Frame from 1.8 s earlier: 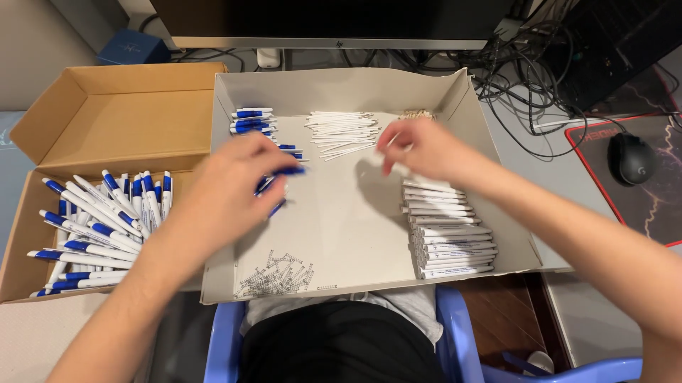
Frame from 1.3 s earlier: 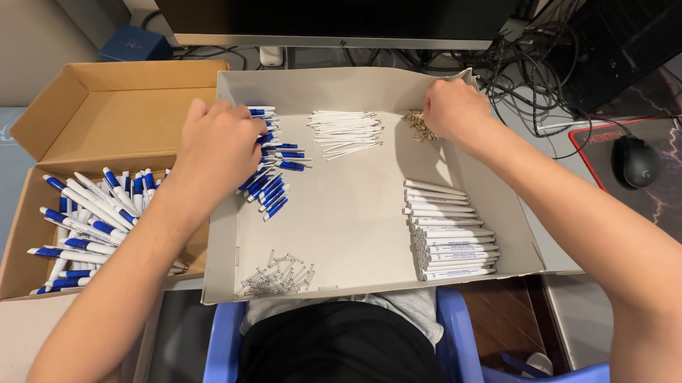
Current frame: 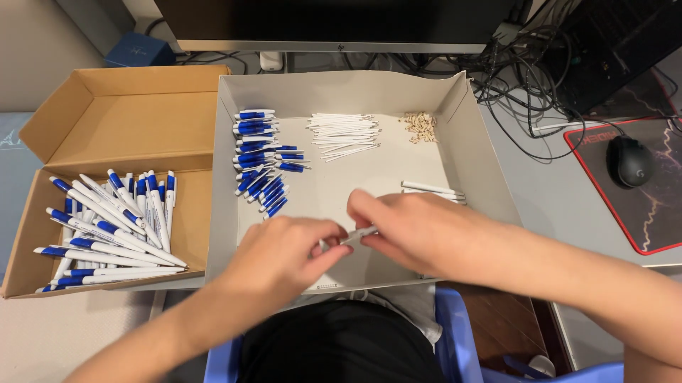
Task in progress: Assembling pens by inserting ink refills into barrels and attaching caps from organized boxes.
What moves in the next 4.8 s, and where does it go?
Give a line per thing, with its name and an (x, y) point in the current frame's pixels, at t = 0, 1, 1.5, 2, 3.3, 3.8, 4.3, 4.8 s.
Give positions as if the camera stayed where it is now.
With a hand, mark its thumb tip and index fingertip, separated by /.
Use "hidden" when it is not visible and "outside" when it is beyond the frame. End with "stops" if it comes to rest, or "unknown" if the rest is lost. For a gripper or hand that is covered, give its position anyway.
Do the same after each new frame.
white pen barrel: (364, 232) (374, 231) (397, 225) (441, 212) hidden hidden hidden hidden
thin white ink refill: hidden (342, 240) (337, 238) (320, 230) (332, 224) (323, 216) (341, 218) (372, 222)
small metal spring: hidden hidden hidden (353, 222) (367, 219) (346, 219) (324, 220) (334, 225)
left hand: (339, 251)/(340, 245) (324, 246)/(319, 260) (304, 243)/(288, 266) (290, 236)/(286, 249) (295, 230)/(304, 233) (279, 224)/(288, 226) (310, 226)/(320, 224) (331, 234)/(322, 239)
right hand: (370, 242)/(364, 224) (385, 236)/(370, 223) (400, 234)/(384, 216) (428, 221)/(423, 218) (381, 207)/(385, 226) (379, 217)/(380, 225) (354, 231)/(354, 235) (341, 245)/(344, 245)

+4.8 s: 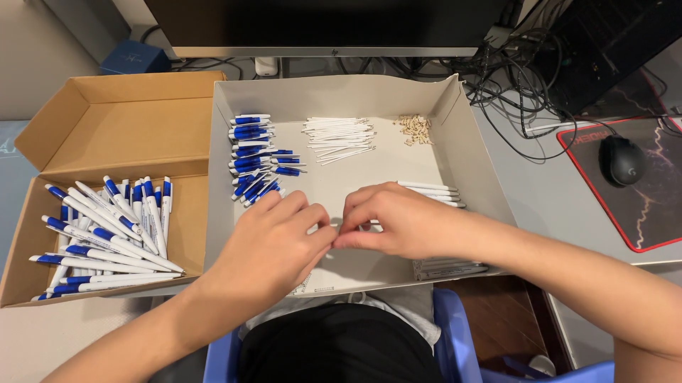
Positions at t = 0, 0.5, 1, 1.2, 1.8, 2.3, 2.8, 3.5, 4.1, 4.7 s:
thin white ink refill: (368, 223) (350, 136) (342, 137) (337, 139) (332, 148) hidden hidden hidden hidden hidden
white pen barrel: (165, 217) (165, 217) (165, 217) (165, 217) (166, 219) (168, 189) (244, 195) (366, 206) (355, 212) (359, 220)
blue pen cap with white clip: (166, 187) (166, 187) (166, 187) (166, 187) (170, 189) (133, 156) (207, 177) (323, 209) (316, 220) (321, 222)
left hand: (328, 236)/(319, 241) (236, 254)/(247, 267) (197, 183)/(199, 173) (152, 186)/(144, 191) (173, 197)/(160, 197) (136, 171)/(129, 155) unknown
right hand: (338, 247)/(340, 247) (375, 143)/(375, 145) (368, 145)/(369, 142) (363, 151)/(349, 145) (354, 159)/(359, 158) (360, 166)/(347, 158) (383, 178)/(371, 159) (383, 211)/(377, 216) (379, 209)/(379, 222) (384, 213)/(395, 233)

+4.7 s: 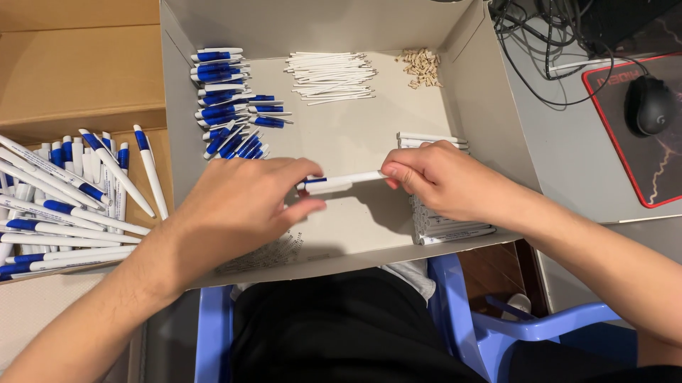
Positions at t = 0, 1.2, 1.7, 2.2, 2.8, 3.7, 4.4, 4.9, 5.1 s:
white pen barrel: (359, 179) (354, 164) (364, 163) (358, 167) (363, 169) (360, 176) (367, 179) (376, 171) (381, 167)
left hand: (316, 197)/(310, 184) (316, 179)/(318, 195) (314, 187)/(318, 188) (315, 188)/(316, 191) (315, 189)/(319, 189) (307, 197)/(316, 185) (308, 199)/(319, 189) (305, 197)/(317, 187) (299, 195)/(312, 181)
right hand: (387, 168)/(398, 191) (386, 158)/(383, 169) (385, 163)/(387, 163) (385, 163)/(386, 172) (383, 172)/(384, 167) (382, 169)/(383, 179) (381, 184)/(375, 175) (388, 176)/(382, 172) (390, 176)/(383, 166)

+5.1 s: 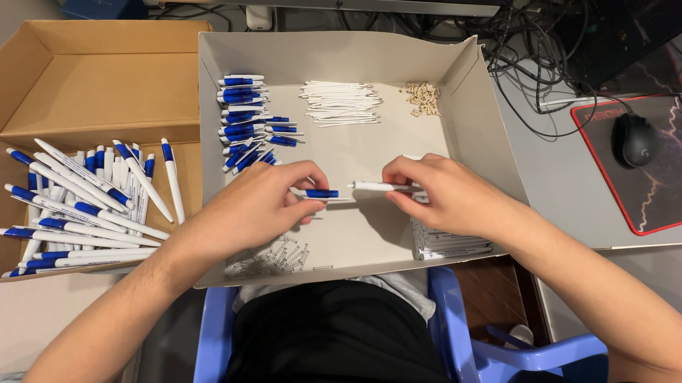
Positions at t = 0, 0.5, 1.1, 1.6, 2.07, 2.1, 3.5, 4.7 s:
white pen barrel: (386, 187) (394, 180) (422, 182) (408, 211) (406, 214) (407, 214) hidden (421, 113)
blue pen cap with white clip: (319, 194) (317, 192) (336, 169) (349, 184) (351, 186) (351, 186) (291, 140) (253, 106)
left hand: (311, 209)/(323, 196) (311, 200)/(322, 192) (333, 191)/(329, 168) (339, 188)/(358, 163) (343, 192)/(360, 163) (342, 192)/(362, 163) (279, 147)/(298, 122) (224, 111)/(236, 112)
right hand: (394, 196)/(387, 186) (401, 187)/(389, 185) (401, 156)/(420, 190) (369, 180)/(335, 214) (367, 182)/(344, 216) (368, 182)/(342, 216) (402, 120)/(392, 133) (411, 117)/(406, 120)

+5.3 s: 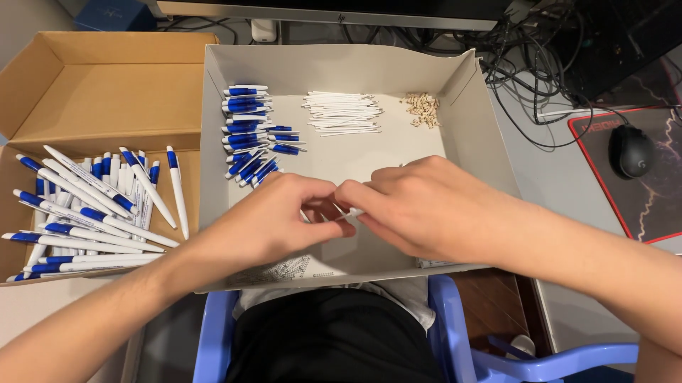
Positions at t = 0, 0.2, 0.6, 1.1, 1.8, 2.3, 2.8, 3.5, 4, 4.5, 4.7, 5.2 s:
white pen barrel: (355, 213) (356, 215) (375, 201) (447, 201) (442, 220) hidden hidden hidden hidden hidden hidden hidden
thin white ink refill: (341, 217) (342, 218) (323, 215) (306, 200) (308, 214) (329, 218) (344, 214) (350, 209) (345, 224) (358, 126) (358, 116) (354, 116)
small metal spring: hidden hidden (338, 210) (328, 197) (339, 211) (359, 219) (351, 214) (339, 206) (328, 226) hidden hidden hidden
left hand: (347, 230)/(351, 230) (335, 231)/(352, 238) (336, 222)/(334, 240) (310, 200)/(329, 199) (313, 213)/(324, 220) (342, 221)/(343, 226) (332, 217)/(332, 225) (345, 215)/(344, 206) (330, 231)/(328, 228) (251, 230)/(255, 242) (230, 236)/(248, 251) (198, 173)/(197, 177)
right hand: (367, 214)/(361, 201) (365, 215)/(362, 210) (381, 209)/(376, 197) (437, 209)/(425, 205) (438, 229)/(438, 228) (374, 215)/(387, 235) (377, 219)/(376, 224) (354, 226)/(355, 224) (340, 234)/(341, 232) (370, 136)/(367, 131) (377, 118)/(388, 122) (376, 123)/(377, 115)

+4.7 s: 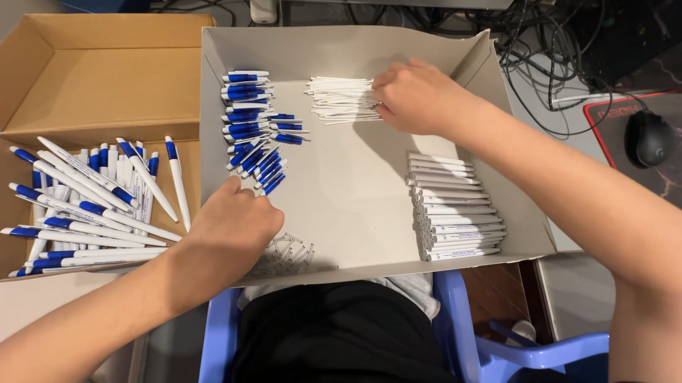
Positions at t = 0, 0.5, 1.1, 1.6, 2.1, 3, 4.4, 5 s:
white pen with blue cap: (179, 183) (179, 183) (180, 184) (169, 166) (275, 132) (384, 183) (373, 189) (372, 191)
left hand: (231, 228)/(250, 244) (195, 165)/(194, 169) (151, 173)/(163, 169) (143, 168)/(152, 157) (192, 139)/(215, 127) (338, 203)/(344, 175) (331, 193)/(336, 191) (329, 202)/(328, 194)
right hand: (382, 105)/(393, 109) (381, 109)/(382, 101) (394, 179)/(384, 171) (393, 174)/(388, 175) (395, 156)/(387, 159) (393, 188)/(380, 182) (392, 192)/(389, 201) (392, 197)/(393, 206)

